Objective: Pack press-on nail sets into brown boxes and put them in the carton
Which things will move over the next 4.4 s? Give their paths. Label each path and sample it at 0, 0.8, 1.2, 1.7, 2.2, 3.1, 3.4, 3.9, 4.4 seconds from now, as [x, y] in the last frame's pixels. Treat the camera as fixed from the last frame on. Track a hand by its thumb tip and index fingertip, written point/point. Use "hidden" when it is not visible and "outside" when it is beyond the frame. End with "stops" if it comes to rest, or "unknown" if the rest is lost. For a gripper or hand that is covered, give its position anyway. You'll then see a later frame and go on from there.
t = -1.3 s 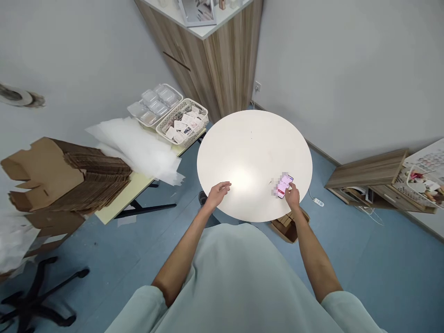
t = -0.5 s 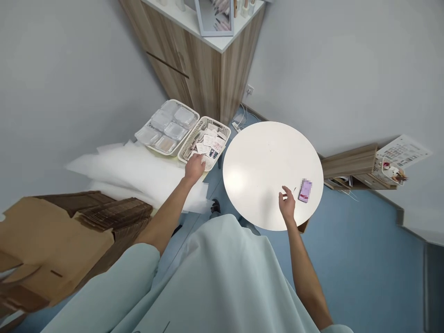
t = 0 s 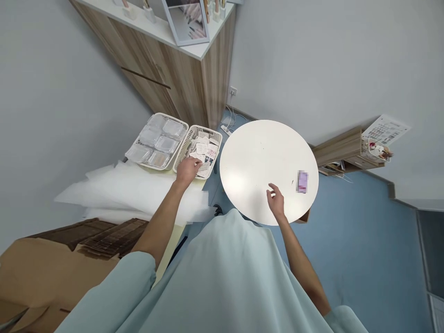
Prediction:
pink press-on nail card: [199, 165] [271, 192] [284, 191] [282, 190] [281, 193] [282, 195] [284, 196] [281, 194] [289, 196]
left hand: [202, 164]/[203, 164] [273, 188]/[267, 188] [285, 187]/[276, 191] [284, 188]/[276, 191] [282, 190]/[277, 191] [281, 191]/[275, 190] [282, 192]/[277, 191] [287, 197]/[278, 196] [290, 195]/[279, 194]
right hand: [268, 190]/[268, 184] [275, 197]/[271, 196] [289, 193]/[285, 198] [284, 194]/[286, 191] [281, 197]/[281, 194] [289, 199]/[285, 201] [290, 201]/[279, 197] [278, 201]/[279, 191] [286, 204]/[292, 183]

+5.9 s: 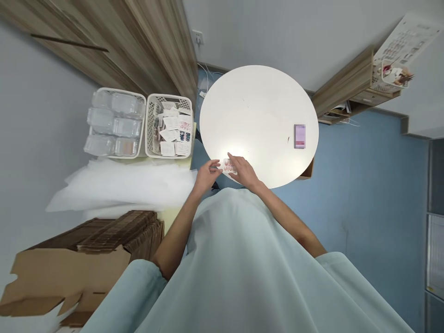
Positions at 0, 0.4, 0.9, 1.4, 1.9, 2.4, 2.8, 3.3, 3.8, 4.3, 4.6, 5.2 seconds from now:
clear hinged plastic case: [99, 145] [99, 145] [99, 145] [102, 145] [96, 143] [195, 146] [260, 157] [300, 167] [307, 169] [308, 171] [308, 165] [298, 150]
left hand: [224, 170]/[221, 162] [195, 169]/[195, 160] [139, 148]/[132, 138] [106, 152]/[86, 142] [106, 153]/[74, 137] [196, 159]/[186, 131] [269, 170]/[263, 147] [313, 179]/[305, 161] [326, 180]/[318, 161] [326, 181]/[316, 162] [328, 173]/[313, 155] [309, 150]/[300, 152]
right hand: [231, 172]/[226, 152] [220, 170]/[216, 149] [195, 163]/[190, 139] [187, 163]/[185, 140] [191, 163]/[189, 141] [201, 162]/[208, 133] [265, 168]/[268, 139] [312, 174]/[307, 154] [319, 177]/[313, 157] [323, 178]/[312, 160] [325, 172]/[314, 153] [318, 156]/[319, 142]

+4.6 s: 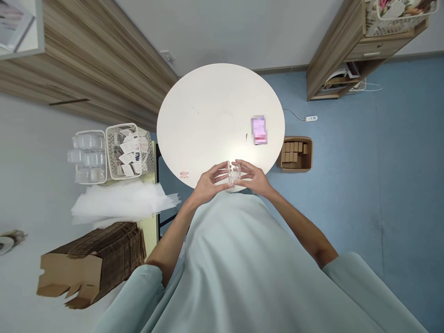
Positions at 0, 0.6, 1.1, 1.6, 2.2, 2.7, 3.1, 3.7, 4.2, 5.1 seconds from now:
pink press-on nail card: [184, 174] [184, 174] [184, 176] [184, 177] [185, 175] [187, 164] [179, 177] [179, 188] [166, 189] [149, 190]
clear hinged plastic case: [234, 173] [213, 155] [145, 159] [99, 181] [105, 185] [150, 177] [169, 178] [165, 183] [153, 184] [134, 189]
left hand: [235, 185]/[231, 162] [213, 160]/[217, 161] [146, 158]/[159, 160] [102, 178]/[120, 178] [110, 180]/[127, 180] [154, 171]/[166, 172] [175, 172]/[186, 171] [168, 175]/[181, 171] [156, 177]/[170, 173] [153, 179]/[168, 173]
right hand: [232, 183]/[232, 159] [220, 166]/[233, 145] [162, 181]/[174, 154] [183, 180]/[185, 171] [186, 175]/[188, 172] [188, 167]/[197, 163] [182, 177]/[191, 171] [186, 185]/[188, 180] [169, 165]/[181, 164] [144, 174]/[158, 172]

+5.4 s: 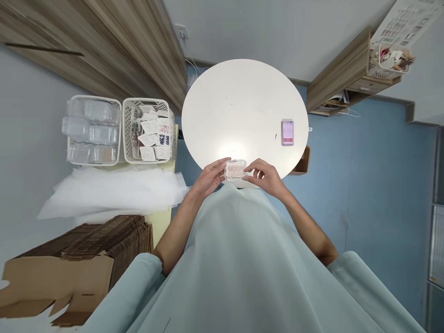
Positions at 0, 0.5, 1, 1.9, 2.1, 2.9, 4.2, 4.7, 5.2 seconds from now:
pink press-on nail card: [236, 170] [234, 168] [230, 164] [214, 166] stops
clear hinged plastic case: [236, 170] [234, 168] [230, 164] [214, 166] stops
white foam wrapping sheet: hidden hidden hidden hidden hidden [84, 198] [207, 158] [245, 139] [243, 139]
left hand: [227, 162]/[231, 159] [227, 163]/[229, 155] [223, 171]/[222, 166] [212, 169]/[210, 169] [208, 171]/[208, 169] [133, 203]/[125, 198] [215, 164]/[214, 162] [249, 158]/[244, 148] [251, 148]/[250, 147]
right hand: [243, 177]/[244, 173] [240, 175]/[244, 180] [233, 170]/[239, 175] [217, 171]/[218, 173] [218, 171]/[218, 171] [157, 187]/[159, 187] [227, 157]/[230, 162] [256, 150]/[256, 143] [252, 148]/[249, 150]

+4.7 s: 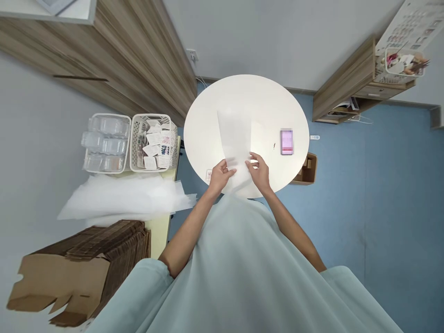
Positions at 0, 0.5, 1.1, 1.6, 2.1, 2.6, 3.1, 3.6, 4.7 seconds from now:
pink press-on nail card: [210, 175] [210, 175] [210, 175] [210, 175] [212, 175] [213, 176] [215, 176] [215, 174] [234, 176]
clear hinged plastic case: [210, 175] [210, 175] [210, 175] [210, 175] [212, 175] [213, 176] [215, 176] [215, 174] [234, 176]
left hand: [238, 169]/[235, 159] [239, 159]/[241, 158] [224, 156]/[221, 160] [223, 142]/[218, 148] [227, 160]/[222, 160] [222, 167]/[221, 165] [211, 183]/[215, 172] [213, 182]/[213, 167] [228, 181]/[235, 169]
right hand: [246, 161]/[248, 154] [241, 158]/[240, 160] [241, 153]/[241, 157] [247, 144]/[249, 151] [247, 156]/[248, 158] [248, 166]/[251, 167] [254, 178]/[255, 176] [256, 181]/[256, 181] [239, 182]/[238, 183]

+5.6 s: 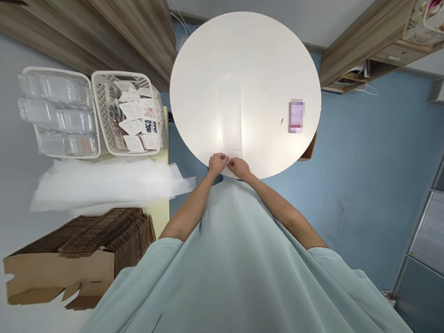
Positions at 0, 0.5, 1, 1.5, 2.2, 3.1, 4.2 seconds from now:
white foam wrapping sheet: [232, 127] [231, 127] [229, 128] [230, 127] [224, 134] [221, 131] [228, 144]
left hand: [227, 157]/[227, 159] [225, 157]/[226, 158] [224, 157]/[226, 159] [236, 166]/[239, 153] [231, 171]/[236, 159] [224, 154]/[217, 148] [227, 172]/[230, 161]
right hand: [229, 164]/[229, 167] [239, 156]/[241, 156] [236, 156]/[240, 160] [237, 155]/[243, 161] [246, 164]/[237, 155] [234, 150]/[237, 148] [236, 171]/[232, 162]

